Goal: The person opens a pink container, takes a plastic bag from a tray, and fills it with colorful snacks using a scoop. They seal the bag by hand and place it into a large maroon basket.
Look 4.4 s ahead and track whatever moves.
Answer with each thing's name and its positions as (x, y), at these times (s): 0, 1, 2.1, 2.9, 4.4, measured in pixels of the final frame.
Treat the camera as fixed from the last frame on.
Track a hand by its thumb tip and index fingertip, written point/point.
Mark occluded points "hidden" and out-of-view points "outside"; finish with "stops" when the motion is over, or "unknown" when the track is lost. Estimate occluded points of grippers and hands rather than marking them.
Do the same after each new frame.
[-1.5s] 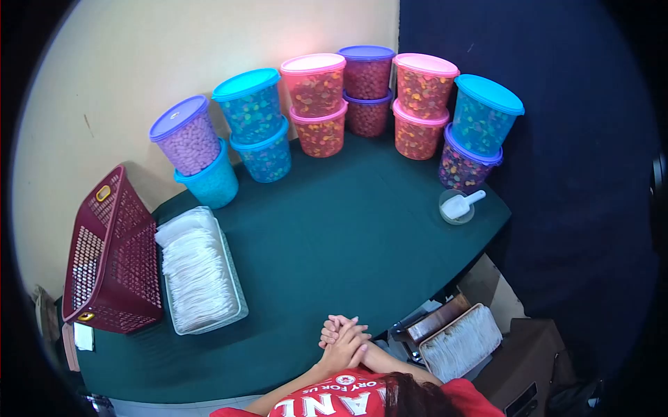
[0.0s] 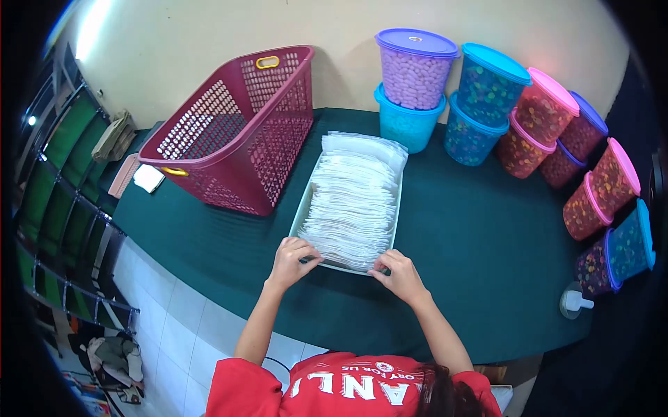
pink snack container: (543, 109) (543, 109) (549, 119) (551, 112) (488, 349)
round pink lid: (553, 91) (553, 91) (556, 91) (559, 85) (515, 301)
left hand: (320, 260)/(315, 256) (308, 256)/(301, 238) (546, 95)/(527, 110) (555, 83)/(537, 92) (472, 328)/(463, 309)
right hand: (372, 273)/(380, 268) (397, 268)/(400, 258) (588, 125)/(567, 128) unknown

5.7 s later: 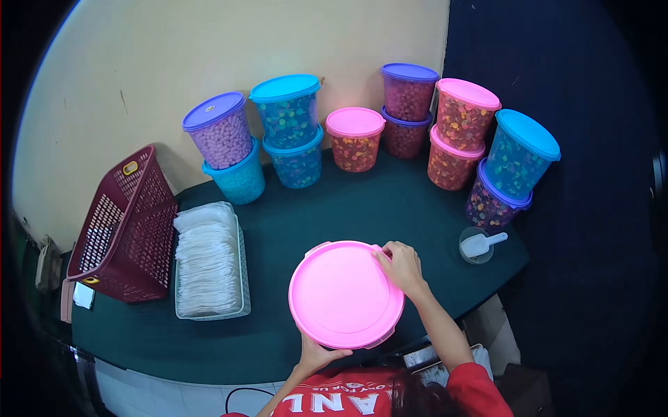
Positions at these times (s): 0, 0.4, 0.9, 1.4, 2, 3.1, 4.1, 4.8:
pink snack container: (378, 341) (380, 341) (378, 341) (378, 340) (344, 297) (345, 296) (338, 301) (320, 294)
round pink lid: (345, 294) (348, 294) (348, 294) (346, 292) (426, 205) (403, 249) stops
left hand: (351, 352)/(316, 313) (351, 350)/(311, 309) (356, 347)/(327, 306) (355, 344)/(326, 306) (359, 344)/(325, 300) (328, 344)/(296, 304) (291, 298)/(305, 285) (249, 235)/(265, 231)
right hand: (375, 254)/(384, 255) (360, 250)/(379, 250) (351, 248)/(378, 243) (354, 244)/(380, 243) (446, 236)/(432, 252) (426, 271)/(431, 279) (384, 302)/(374, 287) (458, 261)/(444, 250)

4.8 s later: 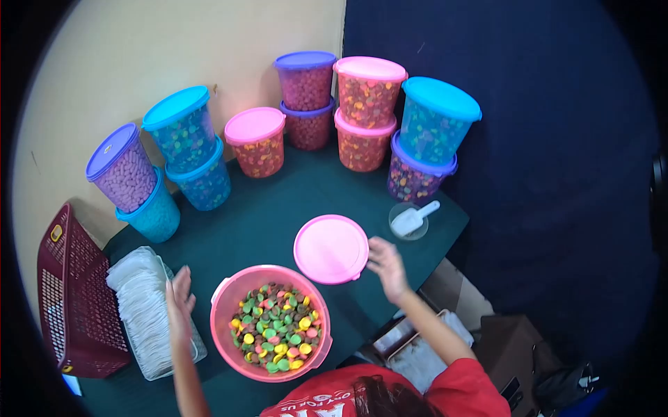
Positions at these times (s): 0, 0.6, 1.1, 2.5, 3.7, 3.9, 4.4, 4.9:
blue lidded snack container: (436, 121) (443, 115) (443, 110) (247, 95) stops
left hand: (169, 282)/(185, 271) (445, 101)/(419, 121) (448, 111)/(416, 109) outside (160, 372)/(154, 364) (169, 375)/(159, 365) (167, 371)/(161, 365) (124, 362)/(123, 361)
right hand: (391, 248)/(374, 240) (469, 105)/(458, 125) (468, 113)/(455, 120) (262, 75)/(261, 84) (293, 384)/(281, 354) (203, 412)/(192, 400) outside/(209, 401) (209, 409)/(204, 394)

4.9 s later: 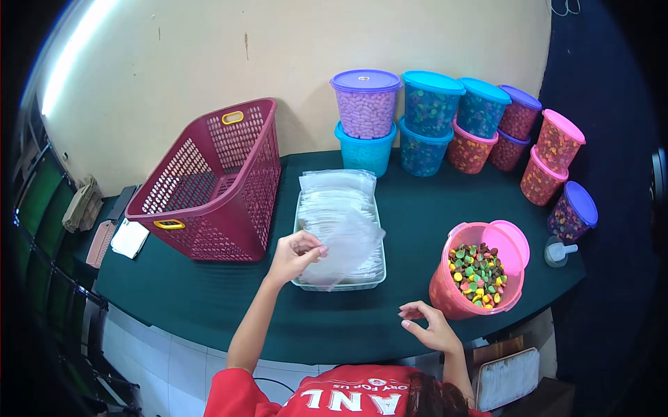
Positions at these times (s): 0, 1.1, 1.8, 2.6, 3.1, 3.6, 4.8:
clear plastic bag: (342, 250) (448, 310) (425, 320) (491, 326) (514, 265) (513, 263) (505, 261)
left hand: (323, 249)/(320, 247) (452, 283)/(483, 293) (416, 344)/(440, 269) (501, 335)/(497, 284) (462, 310)/(440, 288) (477, 299)/(475, 293) (471, 283)/(465, 276)
right hand: (402, 325)/(404, 310) (456, 318)/(459, 308) (437, 313)/(466, 286) (486, 322)/(505, 312) (540, 253)/(542, 251) (536, 255)/(537, 254) (531, 269)/(532, 265)

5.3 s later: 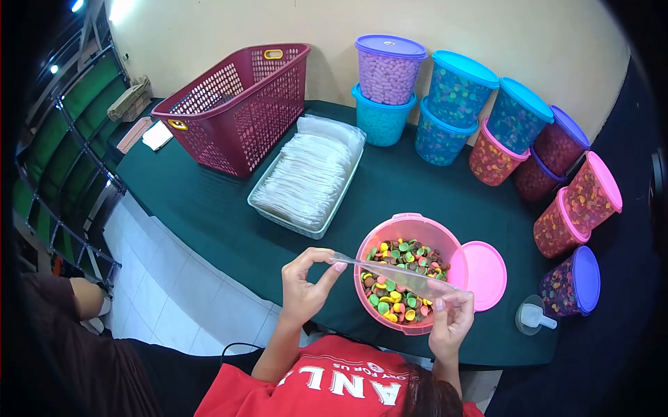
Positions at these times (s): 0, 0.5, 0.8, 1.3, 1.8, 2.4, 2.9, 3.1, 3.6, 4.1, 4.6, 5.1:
clear plastic bag: (397, 275) (398, 274) (400, 277) (412, 289) (428, 317) (415, 306) (425, 296) (427, 297) (413, 316) (457, 346) (426, 310) (421, 310)
left hand: (342, 265)/(334, 263) (335, 278)/(334, 276) (338, 298)/(341, 280) (335, 294)/(338, 270) (351, 310)/(354, 311) (355, 336)/(357, 320) (368, 310)/(369, 290) (364, 310)/(364, 306) (341, 309)/(343, 294) (477, 371)/(492, 324) (435, 294)/(443, 256) (430, 299)/(432, 256)
right hand: (439, 302)/(444, 301) (444, 290)/(447, 289) (444, 293)/(448, 291) (459, 309)/(463, 306) (470, 339)/(476, 333) (460, 325)/(466, 315) (465, 319)/(468, 309) (466, 316)/(477, 279) (453, 332)/(460, 327) (464, 364)/(475, 360) (548, 326)/(556, 311) (546, 329)/(549, 321)

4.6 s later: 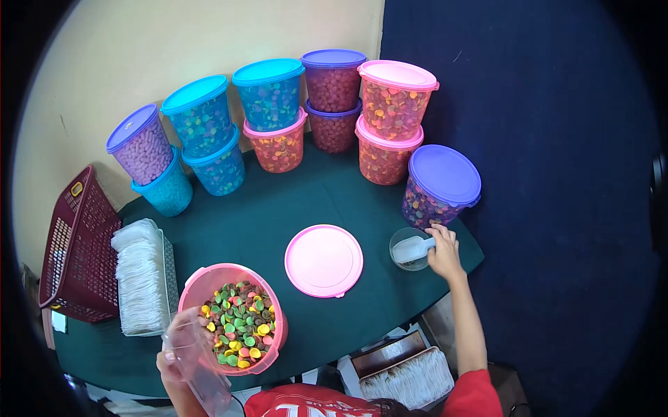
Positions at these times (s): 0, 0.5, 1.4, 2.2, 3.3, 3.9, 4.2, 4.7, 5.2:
clear plastic bag: (198, 367) (195, 369) (138, 352) (146, 361) (174, 379) (172, 368) (175, 354) (173, 345) (157, 363)
translucent white scoop: (411, 249) (415, 247) (395, 249) (245, 286) (245, 317) (227, 297) (217, 297) (187, 313) (225, 291)
left hand: (176, 359)/(199, 309) (174, 365)/(191, 315) (110, 349)/(131, 298) (136, 372)/(151, 323) (186, 399)/(171, 352) (191, 377)/(160, 338) (197, 363)/(163, 322) (195, 357)/(158, 316) (132, 358)/(150, 332)
right hand: (432, 250)/(428, 232) (437, 250)/(434, 240) (391, 281)/(397, 270) (248, 298)/(249, 292) (232, 320)/(240, 316) (209, 295)/(223, 298) (196, 289)/(212, 284) (170, 319)/(175, 311) (225, 294)/(222, 286)

